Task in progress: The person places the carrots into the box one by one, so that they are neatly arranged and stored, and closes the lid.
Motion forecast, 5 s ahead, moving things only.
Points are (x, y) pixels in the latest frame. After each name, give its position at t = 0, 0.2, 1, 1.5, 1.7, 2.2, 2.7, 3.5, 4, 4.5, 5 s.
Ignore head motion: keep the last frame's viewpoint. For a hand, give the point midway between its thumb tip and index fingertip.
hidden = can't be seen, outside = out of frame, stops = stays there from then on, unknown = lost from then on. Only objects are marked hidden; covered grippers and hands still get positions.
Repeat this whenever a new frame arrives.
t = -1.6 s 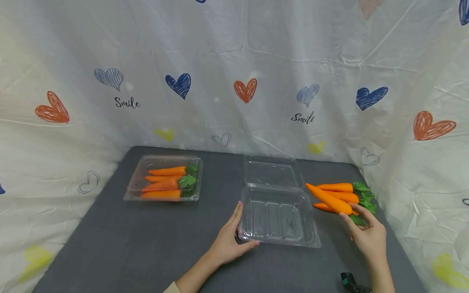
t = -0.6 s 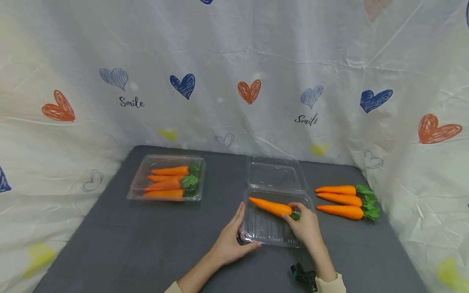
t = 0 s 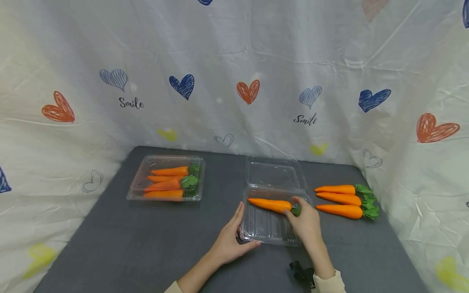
orange carrot with green leaves: (346, 211) (346, 211) (346, 211) (341, 207) (339, 206) (332, 205) (330, 204) (332, 200) (300, 203) (274, 212) (274, 213)
right hand: (288, 204) (301, 198) (363, 205) (352, 211) (349, 213) (344, 213) (338, 211) (342, 207) (312, 208) (284, 214) (285, 213)

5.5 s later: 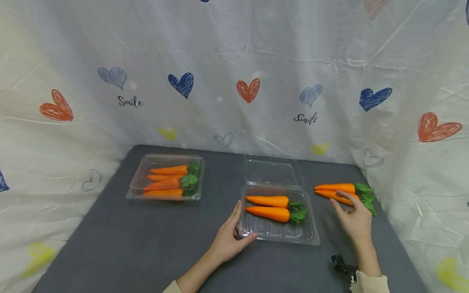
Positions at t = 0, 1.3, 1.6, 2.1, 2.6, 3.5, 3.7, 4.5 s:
orange carrot with green leaves: (341, 198) (341, 202) (340, 202) (334, 198) (290, 208) (274, 223) (274, 223) (275, 230)
right hand: (332, 196) (347, 203) (347, 204) (340, 203) (297, 211) (281, 225) (281, 225) (342, 196)

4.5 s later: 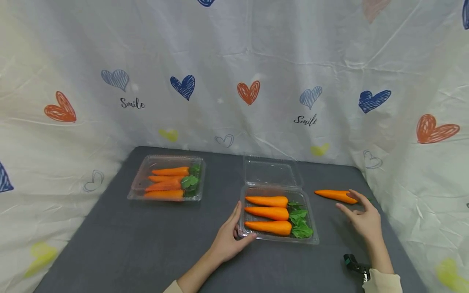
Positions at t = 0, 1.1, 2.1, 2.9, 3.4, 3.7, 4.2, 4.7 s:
orange carrot with green leaves: (341, 196) (340, 197) (273, 211) (273, 221) stops
left hand: (247, 217) (247, 217) (247, 217) (238, 203) (243, 188) (243, 188) (243, 186) (238, 195)
right hand: (342, 197) (343, 199) (276, 213) (300, 200) (304, 194) (302, 195) (305, 194) (308, 202)

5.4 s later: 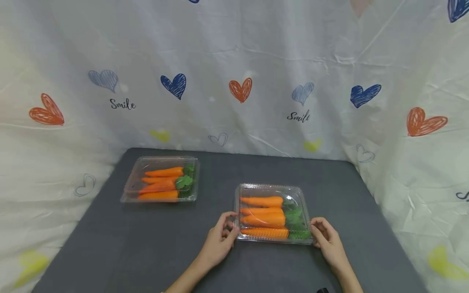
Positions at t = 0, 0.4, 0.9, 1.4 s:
orange carrot with green leaves: (267, 201) (267, 202) (268, 201) (308, 183)
orange carrot with green leaves: (267, 211) (267, 212) (267, 210) (307, 190)
orange carrot with green leaves: (270, 234) (270, 234) (270, 233) (315, 208)
orange carrot with green leaves: (269, 220) (269, 221) (268, 219) (312, 197)
clear plastic box with hinged lid: (272, 214) (272, 214) (271, 213) (315, 192)
left hand: (238, 222) (237, 226) (237, 223) (287, 202)
right hand: (309, 225) (308, 232) (307, 232) (351, 207)

